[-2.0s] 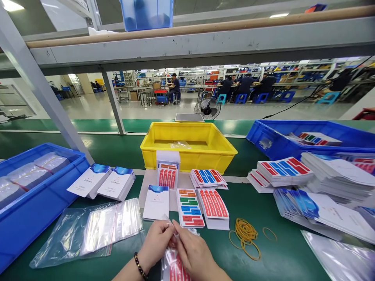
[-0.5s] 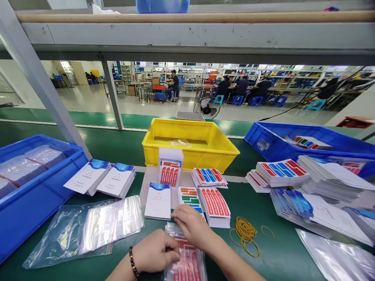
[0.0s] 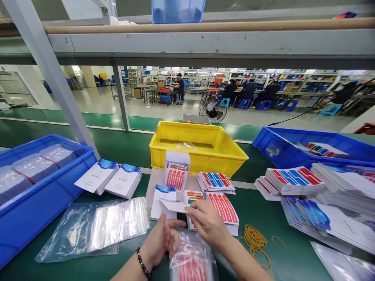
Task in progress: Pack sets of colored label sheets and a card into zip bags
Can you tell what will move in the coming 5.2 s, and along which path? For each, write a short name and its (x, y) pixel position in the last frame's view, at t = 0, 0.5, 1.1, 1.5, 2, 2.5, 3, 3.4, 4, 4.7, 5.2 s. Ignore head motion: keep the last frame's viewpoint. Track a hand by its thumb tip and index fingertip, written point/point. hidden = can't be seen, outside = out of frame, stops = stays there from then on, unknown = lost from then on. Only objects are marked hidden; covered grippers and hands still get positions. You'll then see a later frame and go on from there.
clear zip bag: (192, 258) (192, 258) (192, 258) (192, 258) (192, 258) (192, 258) (197, 264) (201, 269) (195, 269) (194, 264) (197, 262)
white and blue card: (175, 207) (186, 247) (188, 248) hidden hidden hidden hidden hidden hidden hidden hidden
multicolored label sheet: (194, 198) (194, 198) (200, 193) (193, 248) (191, 243) (189, 241) hidden hidden hidden hidden hidden
red label sheet: (223, 208) (223, 208) (223, 208) (223, 208) (223, 208) (220, 209) (186, 239) (199, 224) (197, 229) (190, 275) (194, 277)
left hand: (167, 212)/(187, 229) (185, 235)/(192, 236) (185, 231)/(190, 235) (185, 222)/(193, 233) (187, 225)/(189, 230) (183, 219)/(189, 226) (186, 228)/(190, 228) (190, 239)/(191, 242) (191, 242)/(189, 248) (188, 230)/(187, 235) (190, 234)/(184, 240)
right hand: (190, 216)/(183, 215) (194, 194)/(191, 193) (200, 178)/(197, 179) (195, 205)/(190, 207) (216, 211)/(222, 213) (223, 218)/(215, 212) (192, 249)/(188, 237) (212, 216)/(209, 211) (209, 217)/(207, 209) (196, 240)/(196, 246) (196, 238)/(197, 240)

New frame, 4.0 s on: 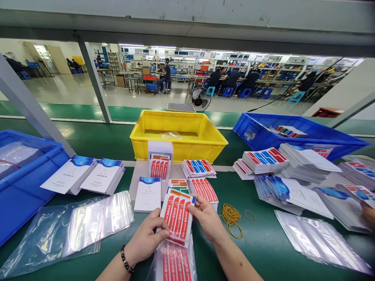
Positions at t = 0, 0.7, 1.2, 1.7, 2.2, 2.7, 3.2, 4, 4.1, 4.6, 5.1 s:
clear zip bag: (173, 258) (170, 253) (173, 250) (169, 254) (178, 268) stops
red label sheet: (177, 217) (169, 262) (173, 263) stops
clear zip bag: hidden hidden hidden hidden (103, 218) (102, 219) (103, 219) (167, 241) (168, 243) (167, 245) (170, 248)
left hand: (171, 231)/(170, 236) (169, 220)/(168, 224) (171, 222)/(166, 229) (173, 227)/(171, 233) (120, 212)/(115, 220) (110, 215)/(113, 213) (113, 216)/(109, 225) (170, 217)/(167, 230) (171, 218)/(166, 230) (170, 227)/(165, 237) (177, 230)/(170, 242)
right hand: (188, 204)/(188, 197) (176, 227)/(176, 233) (177, 225)/(178, 227) (173, 227)/(175, 235) (184, 212)/(181, 215) (181, 215)/(179, 221) (181, 216)/(179, 222) (171, 228)/(165, 220) (171, 225)/(169, 229) (176, 224)/(174, 235) (169, 230)/(179, 240)

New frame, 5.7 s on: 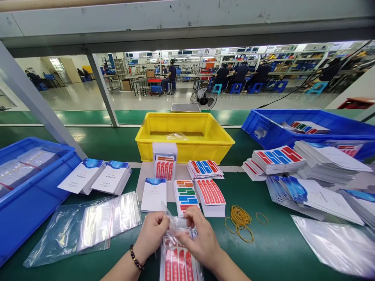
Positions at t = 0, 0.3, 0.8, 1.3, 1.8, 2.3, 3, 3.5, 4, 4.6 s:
clear zip bag: (178, 240) (173, 245) (149, 264) (208, 250) stops
white and blue card: (154, 194) (154, 194) (154, 194) (151, 202) (162, 250) (182, 247) hidden hidden hidden hidden
multicolored label sheet: (186, 196) (186, 196) (186, 196) (186, 196) (186, 196) (186, 199) (175, 236) (175, 234) (174, 232) hidden
red label sheet: (210, 191) (210, 191) (210, 191) (210, 191) (210, 191) (210, 191) (210, 191) (210, 191) (207, 191) (169, 225)
left hand: (171, 218)/(163, 229) (166, 226)/(169, 227) (147, 242)/(146, 253) (137, 217)/(152, 234) (156, 241)/(168, 244) (179, 239)/(188, 242) (175, 216)/(180, 224) (174, 217)/(178, 223) (173, 215)/(178, 222) (168, 212)/(175, 217)
right hand: (177, 228)/(180, 222) (180, 234)/(171, 234) (162, 221)/(159, 223) (157, 220)/(155, 222) (181, 183)/(181, 182) (178, 180)/(179, 178) (189, 196)/(186, 199) (209, 204)/(207, 199) (217, 197)/(208, 196) (174, 243)/(169, 240)

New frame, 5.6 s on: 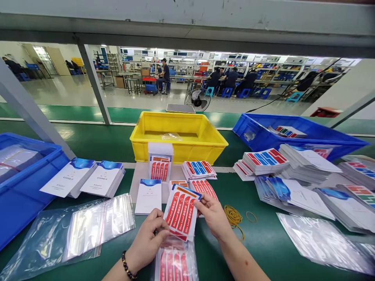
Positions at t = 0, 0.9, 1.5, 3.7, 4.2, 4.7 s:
red label sheet: (180, 212) (174, 263) (174, 269) hidden hidden hidden
left hand: (169, 230)/(169, 236) (171, 225)/(166, 232) (175, 233)/(172, 240) unknown
right hand: (192, 199)/(192, 201) (181, 233)/(177, 226) (175, 233)/(176, 239) unknown

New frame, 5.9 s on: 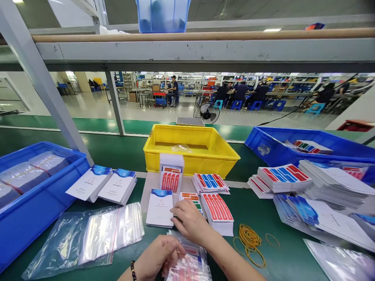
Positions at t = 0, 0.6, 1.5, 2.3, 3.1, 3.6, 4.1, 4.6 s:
clear zip bag: (187, 267) (225, 260) (225, 260) (225, 260) (225, 260) (225, 260) (225, 260) hidden
white and blue card: (160, 208) (168, 229) (184, 251) (170, 255) hidden hidden hidden hidden
multicolored label sheet: (191, 201) (191, 201) (191, 201) (195, 232) (193, 252) (187, 247) hidden hidden
red label sheet: (217, 207) (217, 207) (217, 207) (217, 207) (217, 207) (218, 205) (180, 235) (184, 242)
left hand: (179, 241)/(186, 259) (161, 218)/(179, 230) (180, 244)/(190, 257) (176, 230)/(185, 244) (189, 235)/(194, 243) (183, 224)/(187, 232) (176, 222)/(178, 228) (183, 231)/(186, 231)
right hand: (172, 219)/(169, 215) (185, 233)/(180, 237) (184, 196)/(184, 191) (193, 197)/(192, 202) (222, 220)/(216, 210) (232, 214)/(218, 206) (187, 255)/(179, 252) (203, 235)/(197, 228)

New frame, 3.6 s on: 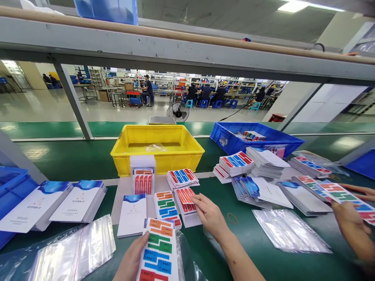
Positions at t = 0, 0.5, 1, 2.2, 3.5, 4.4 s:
clear zip bag: (189, 261) (189, 261) hidden (161, 274) (158, 280) (162, 278)
red label sheet: (187, 200) (150, 242) (155, 249) (168, 227) outside outside
left hand: (154, 229)/(160, 236) (146, 229)/(149, 234) (154, 237)/(158, 235) (153, 241)/(157, 239) (157, 243)/(157, 243) (161, 250)/(157, 260)
right hand: (198, 206)/(187, 201) (157, 262)/(149, 262) (172, 235)/(167, 230) (180, 216)/(179, 213) (163, 253)/(160, 252) (161, 252)/(161, 258)

